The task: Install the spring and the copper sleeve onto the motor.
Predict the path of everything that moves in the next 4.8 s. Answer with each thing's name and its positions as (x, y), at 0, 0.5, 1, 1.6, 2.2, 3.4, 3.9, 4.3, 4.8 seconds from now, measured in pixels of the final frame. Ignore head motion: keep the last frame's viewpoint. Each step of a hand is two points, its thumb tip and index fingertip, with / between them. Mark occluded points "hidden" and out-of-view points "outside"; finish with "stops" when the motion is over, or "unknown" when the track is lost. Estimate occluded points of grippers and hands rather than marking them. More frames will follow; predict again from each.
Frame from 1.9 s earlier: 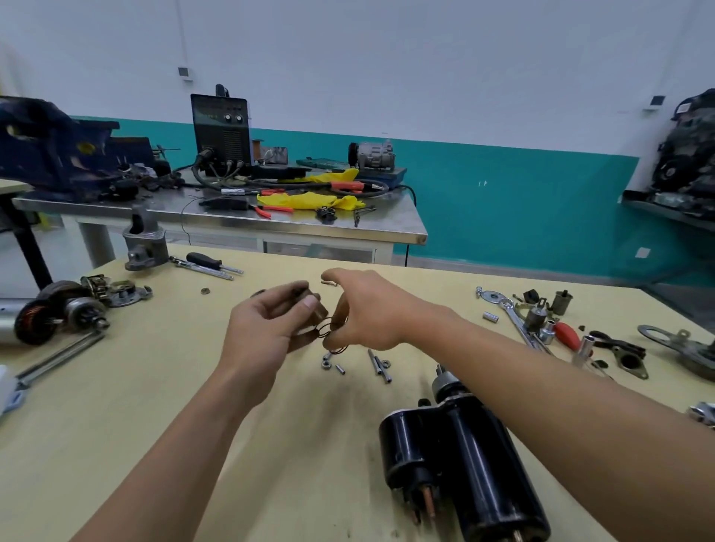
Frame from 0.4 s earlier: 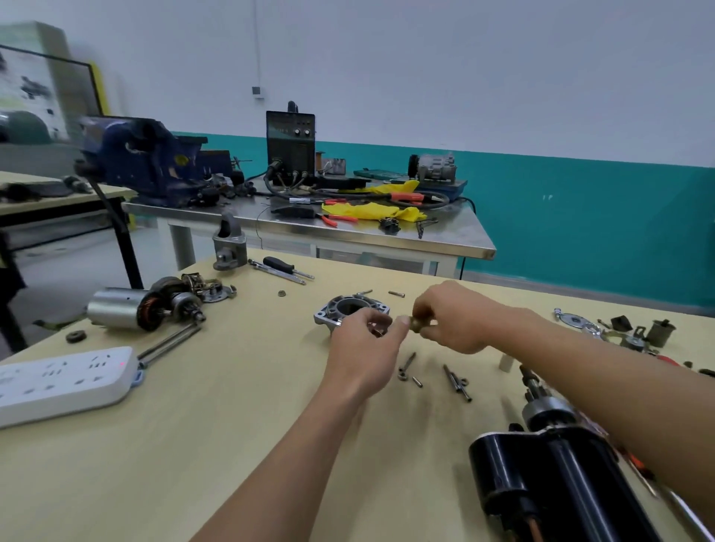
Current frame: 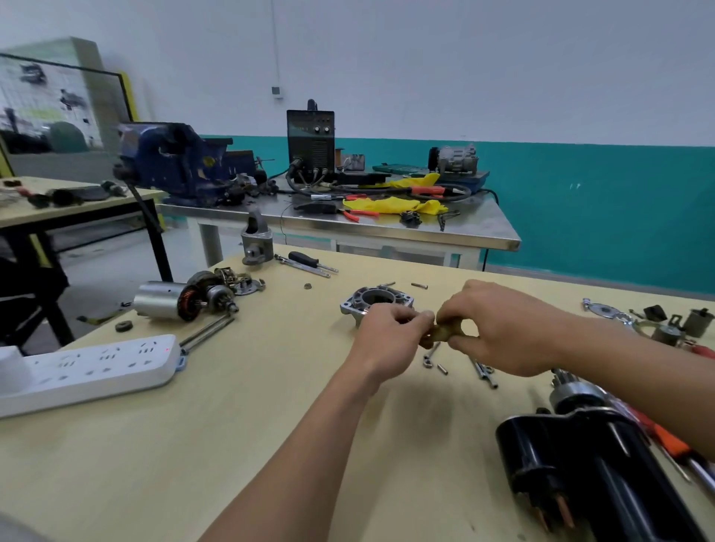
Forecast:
copper sleeve: (426, 339) (444, 351) (453, 364) (446, 364) (462, 378) (473, 407) (473, 346) (460, 360) hidden
coil spring: hidden hidden hidden (449, 363) (467, 375) (479, 406) hidden hidden hidden
tan plastic fork lever: (445, 331) (468, 344) (474, 355) (471, 360) (506, 364) (516, 390) (480, 326) (484, 354) (527, 405)
left hand: (429, 311)/(437, 337) (450, 325)/(467, 336) (455, 343)/(472, 367) (460, 307)/(475, 354) (481, 312)/(499, 364) (522, 393)/(501, 422) (467, 277)/(478, 312) (468, 341)/(468, 350) (512, 387)/(514, 400)
right hand: (441, 333)/(432, 329) (462, 343)/(456, 345) (458, 357)/(478, 379) (476, 355)/(476, 358) (500, 365)/(491, 353) (496, 393)/(493, 363) (486, 293)/(473, 320) (597, 355)/(634, 352) (564, 462)/(588, 424)

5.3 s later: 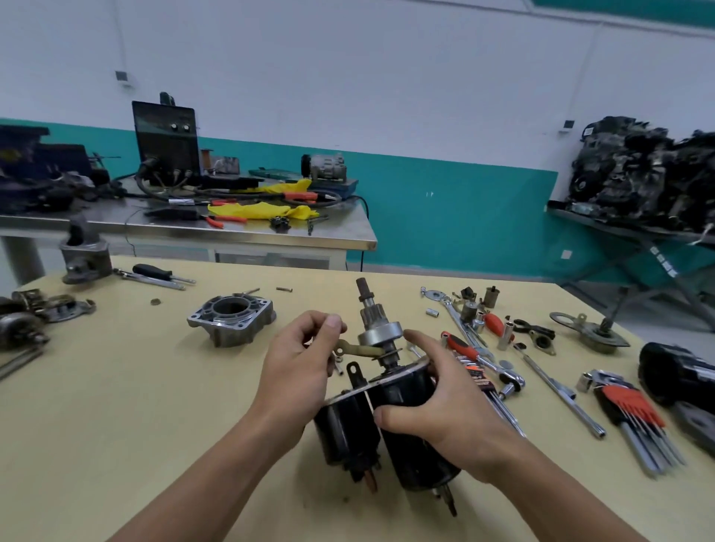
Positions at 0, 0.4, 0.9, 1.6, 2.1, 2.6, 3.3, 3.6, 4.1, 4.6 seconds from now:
black starter motor: (389, 416) (383, 405) (391, 400) (417, 397) (414, 392) (403, 393) (414, 394) (417, 394) (439, 391) (424, 390)
copper sleeve: hidden hidden (332, 362) (354, 346) (370, 344) (361, 347) (356, 348) (372, 354) (398, 348) (392, 360)
coil spring: hidden hidden (332, 369) (352, 352) (367, 351) (360, 354) (355, 354) (372, 360) (397, 354) (392, 365)
tan plastic fork lever: (357, 350) (356, 339) (361, 336) (397, 328) (405, 331) (396, 332) (388, 333) (392, 340) (422, 333) (414, 344)
left hand: (336, 314)/(349, 335) (322, 301)/(348, 316) (329, 304)/(364, 294) (374, 342)/(377, 313) (348, 335)/(369, 302) (348, 343)/(389, 320) (369, 325)/(384, 337) (360, 328)/(389, 315) (389, 317)/(426, 322) (376, 334)/(404, 329)
right hand: (376, 423)/(397, 326) (363, 415)/(382, 322) (367, 385)/(377, 350) (389, 391)/(422, 361) (402, 368)/(426, 328) (391, 366)/(432, 308) (382, 361)/(407, 314) (420, 337)/(413, 323) (443, 342)/(444, 323) (442, 372)/(431, 322)

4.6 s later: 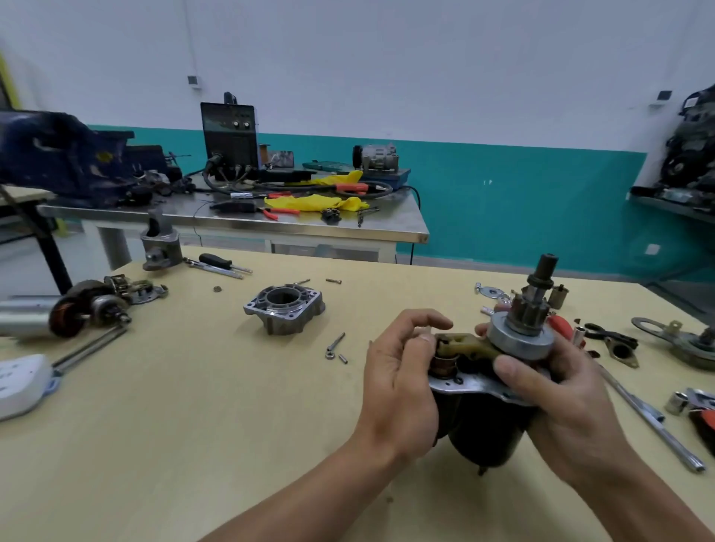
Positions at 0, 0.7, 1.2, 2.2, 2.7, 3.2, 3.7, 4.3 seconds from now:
black starter motor: (483, 405) (320, 366) (319, 368) (318, 375) (323, 368) (322, 371) (318, 370) (331, 367)
copper sleeve: (444, 362) (275, 328) (276, 327) (294, 326) (293, 323) (288, 324) (278, 324) (304, 320)
coil spring: (444, 368) (275, 333) (276, 332) (293, 330) (293, 328) (287, 328) (278, 330) (304, 325)
tan plastic fork lever: (469, 346) (303, 313) (303, 312) (308, 311) (316, 311) (305, 309) (307, 309) (329, 305)
left hand: (427, 334)/(459, 330) (258, 305)/(294, 307) (257, 305)/(294, 309) (281, 302)/(317, 314) (282, 302)/(321, 307) (276, 302)/(315, 306) (265, 300)/(308, 305) (295, 296)/(327, 299)
right hand: (501, 381)/(489, 324) (368, 309)/(361, 315) (347, 365)/(338, 346) (315, 309)/(310, 310) (316, 324)/(361, 335) (315, 317)/(334, 286) (347, 328)/(337, 280) (378, 314)/(343, 307)

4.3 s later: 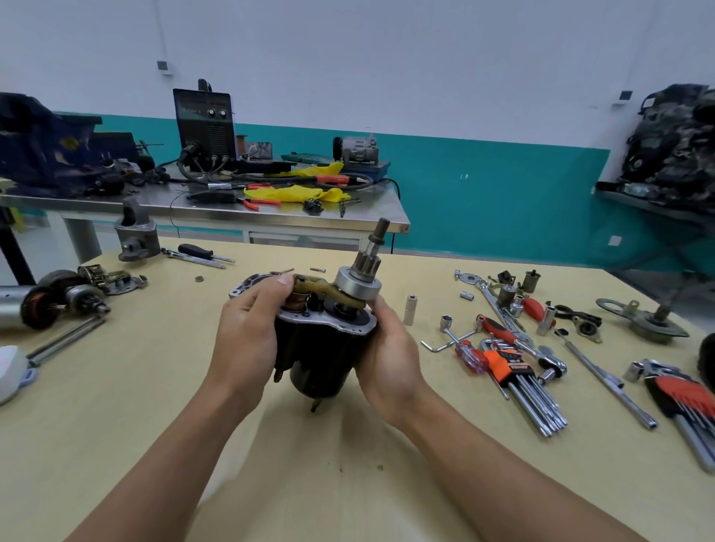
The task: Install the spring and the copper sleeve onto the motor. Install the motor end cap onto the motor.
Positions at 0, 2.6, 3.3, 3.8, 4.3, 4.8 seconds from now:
black starter motor: (322, 346) (393, 381) (396, 388) (396, 384) stops
aluminium motor end cap: (248, 284) (373, 274) (441, 303) (451, 295) (439, 305) (426, 306)
copper sleeve: (295, 301) (351, 364) (352, 368) (354, 362) hidden hidden
coil spring: (295, 305) (353, 368) (353, 372) (355, 367) hidden hidden
tan plastic fork lever: (318, 287) (364, 343) hidden hidden hidden hidden
left hand: (286, 277)/(317, 281) (387, 230)/(348, 269) (377, 361)/(408, 284) (443, 313)/(386, 292) (407, 363)/(392, 294) (400, 354)/(387, 287)
right hand: (365, 295)/(331, 290) (432, 312)/(424, 367) (447, 312)/(429, 361) (446, 310)/(423, 357) (440, 302)/(407, 352) (384, 392)/(389, 326)

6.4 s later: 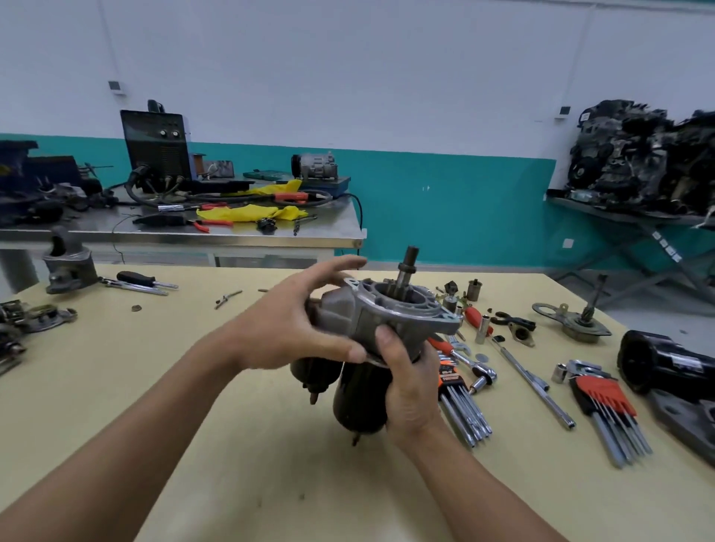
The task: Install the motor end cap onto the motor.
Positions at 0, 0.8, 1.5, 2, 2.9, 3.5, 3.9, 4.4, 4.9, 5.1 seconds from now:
black starter motor: (355, 382) (350, 385) (344, 374) (344, 379) (344, 373) (359, 365) (359, 364) (362, 363) (359, 364) (355, 364)
aluminium motor end cap: (389, 314) (369, 321) (344, 317) (354, 318) (368, 318) (392, 312) (390, 308) (379, 312) (368, 314) (356, 310)
long steel bolt: hidden hidden hidden hidden hidden (265, 347) (262, 309) (358, 293) stops
left hand: (367, 360)/(369, 262) (331, 330)/(327, 306) (329, 346)/(323, 296) (316, 325)/(320, 308) (271, 285)/(290, 314) (262, 352)/(253, 355) (247, 313)/(249, 320) (364, 270)/(368, 275) (388, 277)/(385, 280) (360, 264)/(357, 269)
right hand: (372, 331)/(369, 310) (367, 339)/(380, 312) (322, 390)/(322, 353) (330, 361)/(343, 308) (347, 345)/(357, 311) (373, 328)/(391, 294) (364, 342)/(387, 302) (351, 341)/(388, 302) (337, 360)/(378, 304) (336, 356)/(374, 302)

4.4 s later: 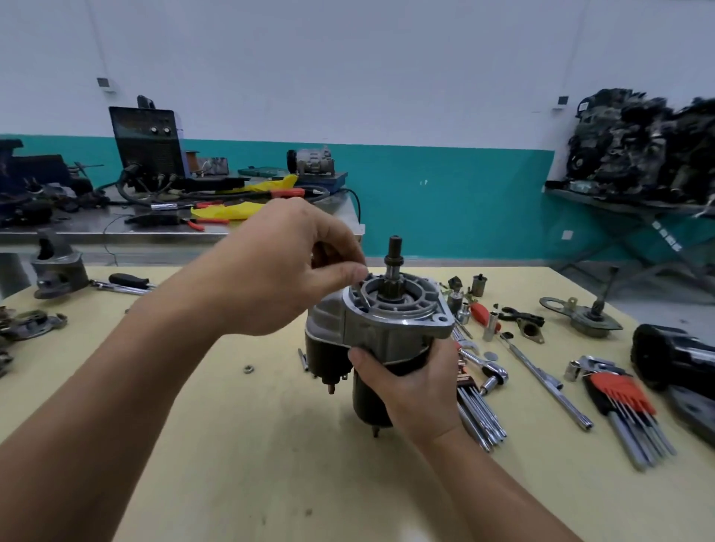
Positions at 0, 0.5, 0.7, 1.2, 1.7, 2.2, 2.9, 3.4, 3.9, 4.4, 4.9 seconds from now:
black starter motor: (369, 369) (365, 369) (361, 369) (373, 371) (387, 380) (384, 382) stops
aluminium motor end cap: (385, 313) (374, 315) (361, 312) (385, 314) (413, 319) (398, 318) stops
long steel bolt: (364, 295) (363, 296) (362, 296) (361, 297) (390, 310) (375, 309) stops
left hand: (370, 270)/(375, 275) (396, 276)/(392, 280) (365, 263)/(362, 269) (376, 269)/(376, 272) (376, 305)/(397, 277) (394, 366)/(391, 286) (379, 348)/(380, 279) (366, 334)/(374, 301) (357, 327)/(377, 302) stops
right hand: (357, 345)/(394, 302) (342, 366)/(383, 304) (340, 361)/(379, 302) (357, 366)/(382, 314) (373, 358)/(388, 309) (365, 360)/(376, 316) (359, 358)/(380, 306) (360, 361)/(379, 308) (360, 362)/(377, 309) (362, 361)/(375, 311) (361, 366)/(377, 317)

